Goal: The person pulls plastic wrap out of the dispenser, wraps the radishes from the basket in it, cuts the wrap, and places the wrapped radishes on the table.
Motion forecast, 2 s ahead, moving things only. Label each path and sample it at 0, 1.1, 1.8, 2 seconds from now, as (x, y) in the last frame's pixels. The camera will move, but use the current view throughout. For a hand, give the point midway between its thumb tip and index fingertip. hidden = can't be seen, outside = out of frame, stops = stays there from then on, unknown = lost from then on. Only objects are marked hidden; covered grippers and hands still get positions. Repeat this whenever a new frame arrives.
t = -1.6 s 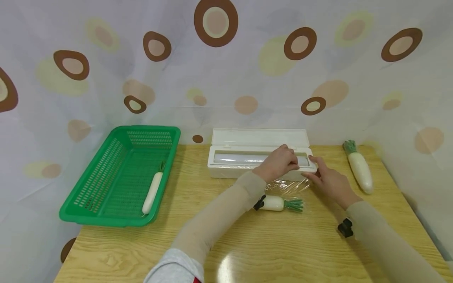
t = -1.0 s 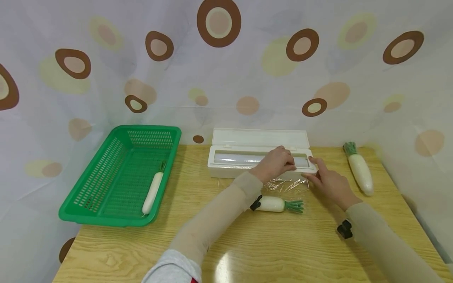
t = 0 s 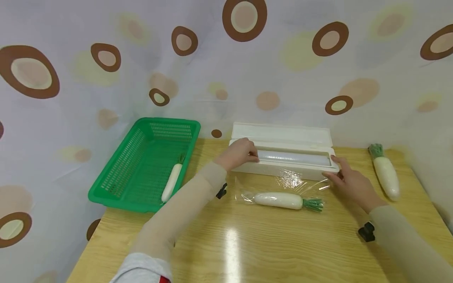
left hand: (263, 161) (237, 159) stops
right hand: (329, 164) (330, 163) (338, 163) (339, 162)

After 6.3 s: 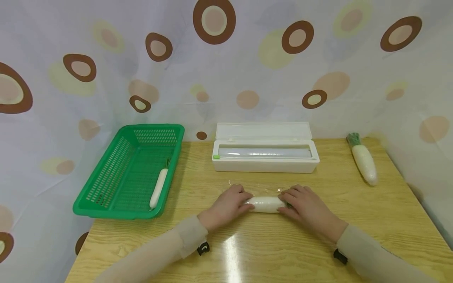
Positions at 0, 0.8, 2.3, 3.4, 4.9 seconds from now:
white radish with green top: (269, 204) (268, 194) (268, 195) (268, 199) (269, 200)
left hand: (258, 199) (258, 189) (255, 192) (250, 196) (247, 203)
right hand: (282, 202) (280, 192) (281, 193) (284, 196) (283, 198)

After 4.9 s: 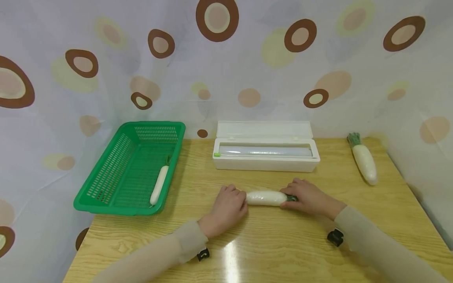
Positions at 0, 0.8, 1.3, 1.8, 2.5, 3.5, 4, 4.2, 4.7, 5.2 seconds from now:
left hand: (247, 201) (253, 193) (256, 191) (257, 192) stops
right hand: (284, 197) (282, 197) (282, 197) (282, 197) (283, 196) (284, 195) (298, 194) (308, 191) (309, 196) (309, 198)

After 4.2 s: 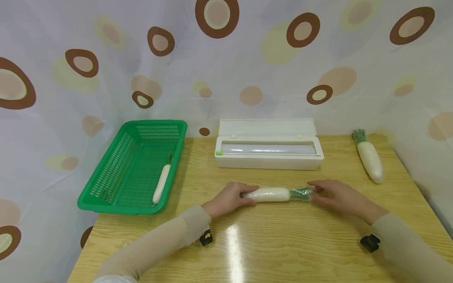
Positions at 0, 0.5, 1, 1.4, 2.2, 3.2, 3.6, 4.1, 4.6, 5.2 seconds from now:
white radish with green top: (275, 194) (275, 194) (276, 195) (275, 196) (276, 195) (277, 201) (277, 201) (278, 206) (286, 213) (290, 211)
sheet of clear plastic wrap: (275, 194) (275, 194) (276, 195) (275, 196) (276, 195) (277, 201) (277, 201) (278, 206) (286, 213) (290, 211)
left hand: (262, 192) (262, 191) (263, 191) (262, 191) (263, 191) (259, 199) (260, 200) (266, 217) (270, 216) (261, 198)
right hand: (311, 190) (312, 194) (312, 196) (312, 202) (313, 195) (312, 204) (312, 201) (297, 193) (287, 209) (286, 212)

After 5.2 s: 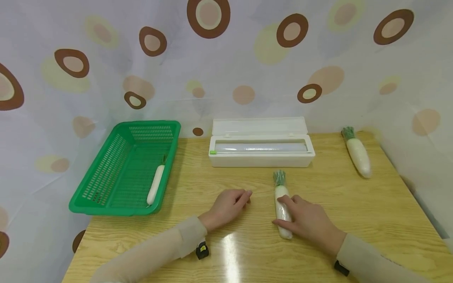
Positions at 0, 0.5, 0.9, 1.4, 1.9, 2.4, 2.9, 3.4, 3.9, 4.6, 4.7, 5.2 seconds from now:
white radish with green top: (283, 207) (287, 205) (290, 191) (343, 146) (335, 150) stops
sheet of clear plastic wrap: (283, 207) (287, 205) (290, 191) (343, 146) (335, 150) stops
left hand: (255, 196) (253, 192) (247, 190) (236, 185) (231, 186) (232, 185) (231, 185) (228, 157) (229, 154) stops
right hand: (279, 208) (287, 203) (300, 194) (346, 150) (339, 154) (336, 152) (335, 150) (318, 142) (296, 153) (293, 150) stops

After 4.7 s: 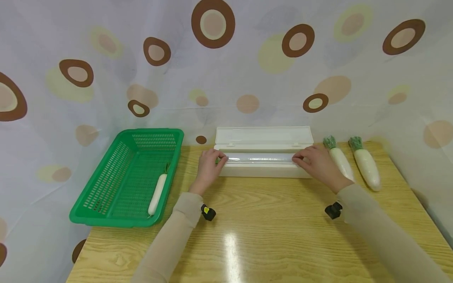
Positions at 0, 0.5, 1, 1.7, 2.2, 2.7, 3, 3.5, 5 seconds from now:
right hand: (296, 159) (296, 160) (285, 162) (283, 160) (289, 155) (289, 154) (294, 157) (299, 157) (306, 157)

